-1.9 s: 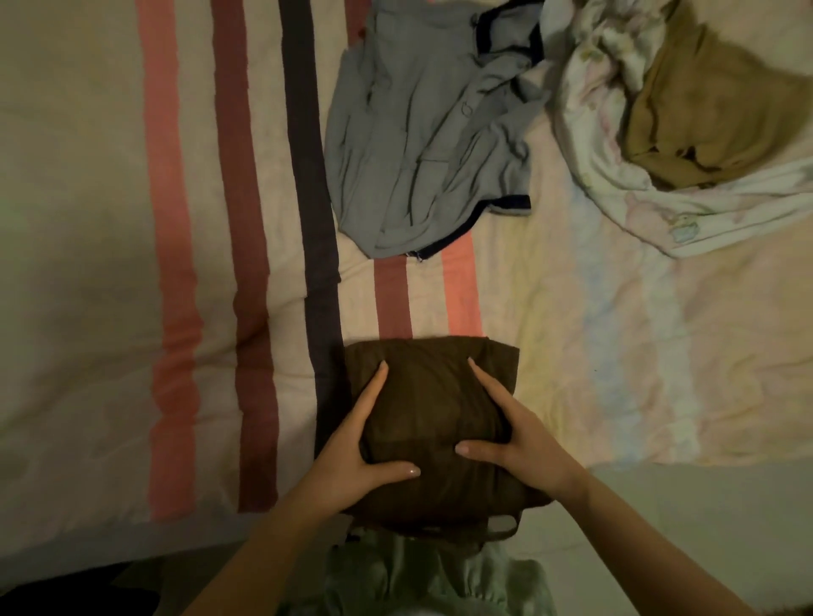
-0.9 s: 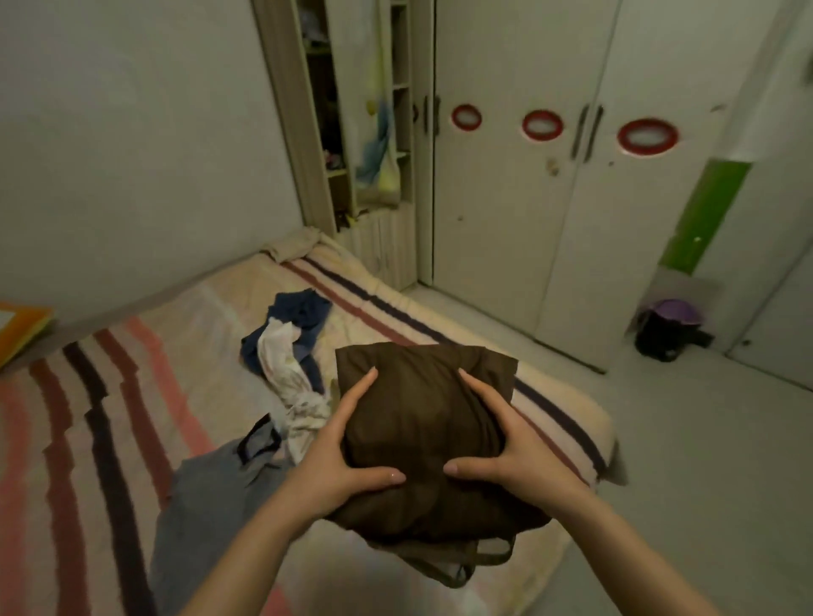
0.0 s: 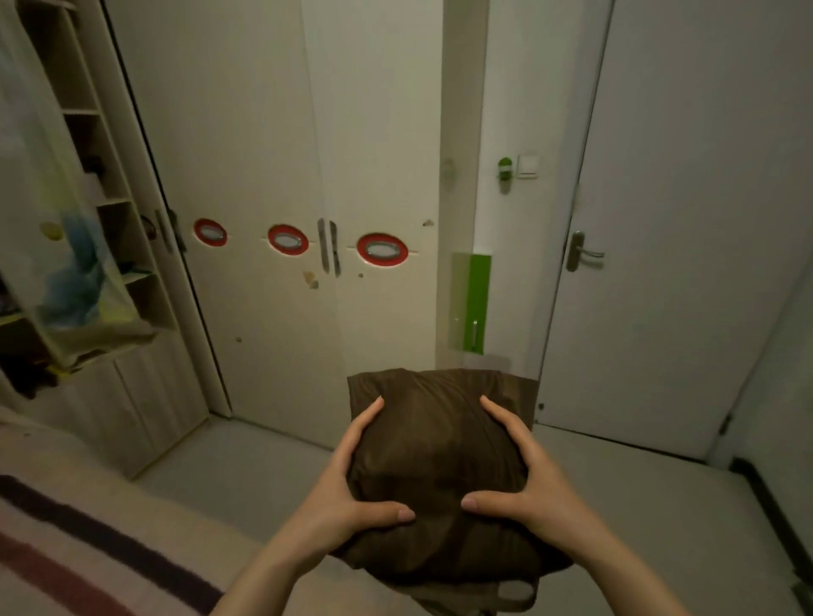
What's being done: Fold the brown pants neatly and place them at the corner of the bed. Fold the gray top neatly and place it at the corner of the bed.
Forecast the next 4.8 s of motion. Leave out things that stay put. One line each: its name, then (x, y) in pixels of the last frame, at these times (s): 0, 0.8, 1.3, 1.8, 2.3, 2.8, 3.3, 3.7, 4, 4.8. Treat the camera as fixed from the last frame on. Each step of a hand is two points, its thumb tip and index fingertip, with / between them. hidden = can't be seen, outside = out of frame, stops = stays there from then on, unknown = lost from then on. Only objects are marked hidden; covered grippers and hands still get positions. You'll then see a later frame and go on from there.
folded brown pants: (440, 476) (364, 316) (219, 322) (104, 317) (9, 338) outside outside outside outside outside
left hand: (417, 514)/(385, 397) (366, 309)/(332, 275) (219, 307)/(175, 287) (101, 301)/(50, 288) (6, 320)/outside outside outside outside outside outside
right hand: (462, 507)/(479, 394) (383, 292)/(369, 263) (234, 299)/(216, 278) (111, 293)/(93, 274) (13, 312)/outside outside outside outside outside outside

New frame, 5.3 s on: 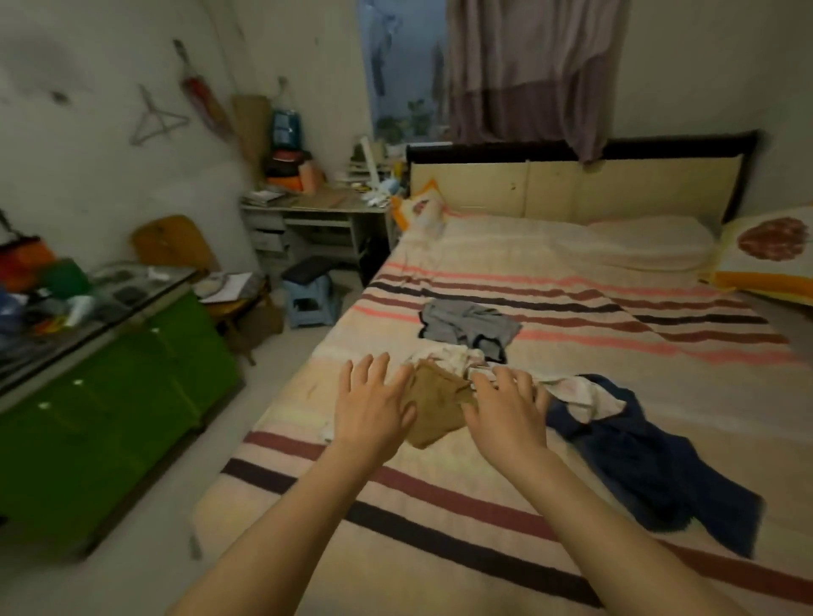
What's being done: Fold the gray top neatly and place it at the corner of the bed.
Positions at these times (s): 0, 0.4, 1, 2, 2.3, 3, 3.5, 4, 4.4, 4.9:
gray top with navy collar: (467, 326) (467, 326) (467, 326) (467, 326) (467, 326) (467, 326) (467, 326) (467, 326) (454, 331) (451, 326)
left hand: (421, 392)/(411, 354) (218, 380)/(216, 348) (146, 303)/(152, 283) (260, 243)/(273, 232) (310, 229)/(322, 220) (389, 238)/(402, 237) (433, 284)/(446, 285) (477, 324)/(492, 326) (480, 342)/(504, 344) (486, 310)/(495, 314)
right hand: (463, 393)/(470, 366) (234, 373)/(247, 343) (166, 307)/(178, 287) (278, 258)/(294, 250) (319, 244)/(334, 237) (378, 255)/(390, 251) (419, 302)/(429, 304) (446, 329)/(455, 332) (446, 337)/(458, 334) (434, 337)/(447, 334)

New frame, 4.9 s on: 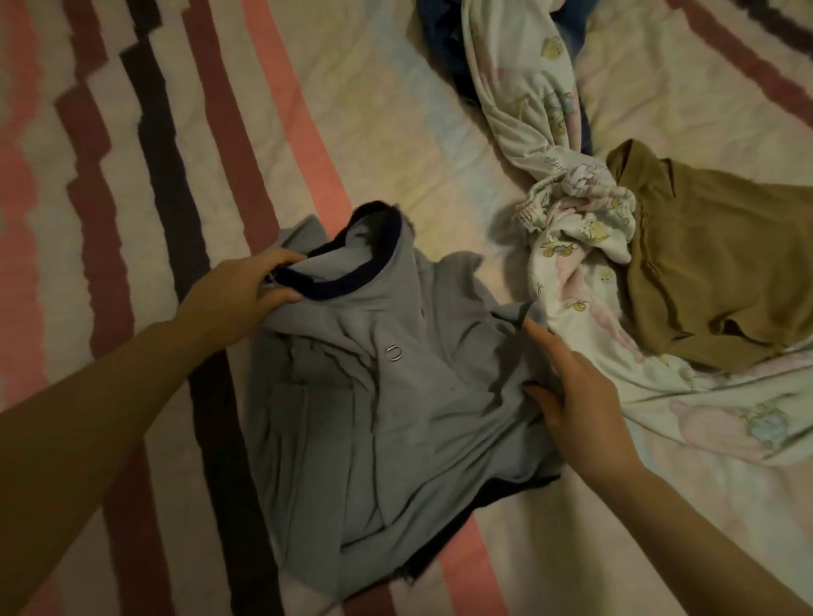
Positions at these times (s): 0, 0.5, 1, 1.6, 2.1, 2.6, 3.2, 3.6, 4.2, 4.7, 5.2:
gray top with navy collar: (394, 400) (389, 423) (396, 421) (431, 432) (408, 447) (419, 404) (403, 385) hidden hidden hidden hidden
left hand: (303, 290)/(310, 257) (320, 360)/(311, 280) (454, 304)/(454, 249) (509, 336)/(502, 290) (331, 376)/(332, 304) (300, 260)/(267, 267) (196, 246)/(181, 251) unknown
right hand: (527, 381)/(523, 318) (520, 408)/(524, 344) (518, 386)/(534, 324) (572, 480)/(603, 407) (405, 315)/(416, 248) (447, 213)/(458, 211) (537, 100)/(539, 114) unknown

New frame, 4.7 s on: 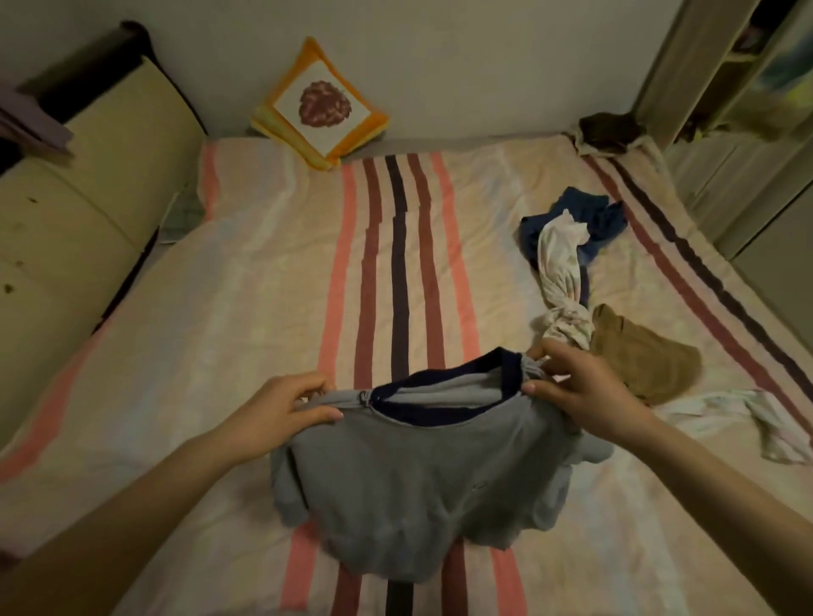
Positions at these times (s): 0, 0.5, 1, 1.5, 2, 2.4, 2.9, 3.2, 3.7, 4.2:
gray top with navy collar: (429, 470) (416, 434) (405, 406) (404, 420) (404, 414) (405, 417) (404, 417) (405, 415) (416, 442) (413, 445)
left hand: (343, 413)/(330, 414) (358, 369)/(353, 368) (360, 340)/(358, 336) (349, 363)/(343, 353) (326, 360)/(325, 360) (330, 365)/(318, 356) (364, 472)/(330, 439) (375, 505)/(341, 465) (350, 543)/(317, 509) (347, 447)/(326, 416)
right hand: (519, 385)/(522, 371) (476, 358)/(469, 345) (443, 325)/(437, 318) (463, 349)/(467, 333) (465, 369)/(471, 376) (474, 367)/(487, 369) (471, 456)/(484, 428) (466, 464)/(482, 431) (522, 499)/(533, 466) (467, 421)/(474, 390)

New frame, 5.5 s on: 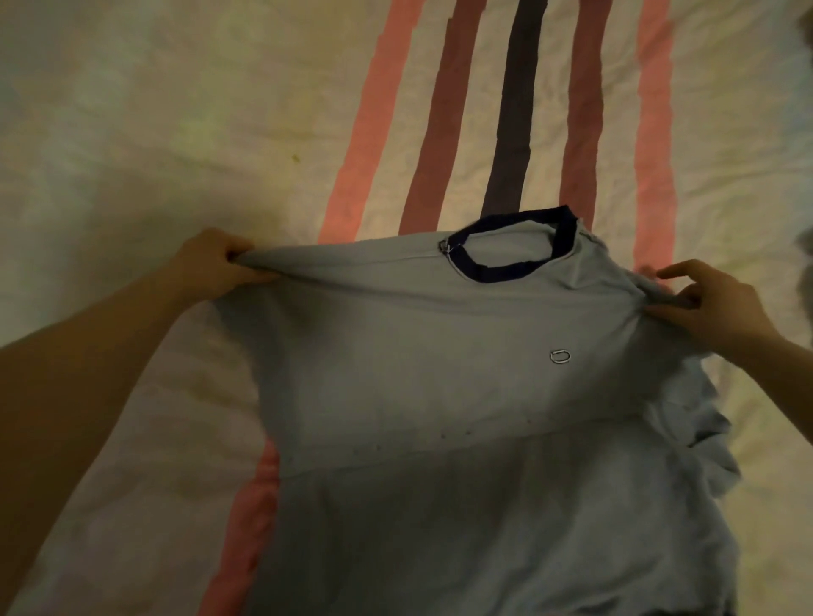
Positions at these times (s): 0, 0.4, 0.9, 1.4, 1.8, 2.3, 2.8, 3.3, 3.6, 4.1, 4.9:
gray top with navy collar: (483, 432) (488, 426) (490, 432) (482, 448) (483, 506) (487, 517) (498, 531) (494, 505) (491, 497) (483, 505) (398, 552)
left hand: (283, 282)/(245, 283) (315, 278)/(308, 254) (320, 264)/(315, 266) (318, 296)/(320, 291) (314, 435)/(321, 437) outside (305, 571)/(305, 538) (307, 437)/(305, 442) (247, 425)/(245, 433) (252, 443)/(239, 416) (261, 597)/(238, 577)
right hand: (640, 310)/(655, 282) (605, 287)/(635, 241) (526, 218)/(543, 192) (576, 281)/(584, 284) (661, 396)/(668, 402) (705, 613)/outside (666, 579)/(668, 557) (603, 412)/(603, 370) (659, 402)/(672, 380) (521, 395)/(530, 355) (242, 496)/(222, 475)

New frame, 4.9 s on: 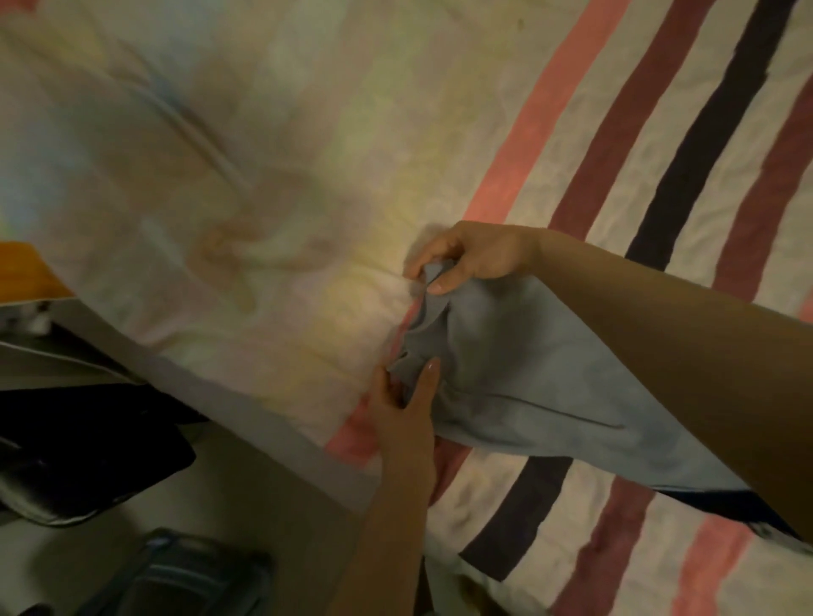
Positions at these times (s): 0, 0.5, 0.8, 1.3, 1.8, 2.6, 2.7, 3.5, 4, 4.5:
gray top with navy collar: (540, 381) (726, 395) (715, 409) (723, 413) (693, 407) outside outside (812, 444) (811, 435) outside
left hand: (438, 364)/(421, 346) (680, 365)/(696, 398) (734, 411)/(732, 398) (750, 431)/(724, 391) (640, 433)/(592, 386) outside outside outside (800, 481)/outside outside
right hand: (428, 293)/(408, 276) (714, 261)/(675, 257) (757, 322)/(736, 303) (733, 358)/(723, 322) (627, 310)/(614, 279) outside outside (812, 451)/outside outside outside

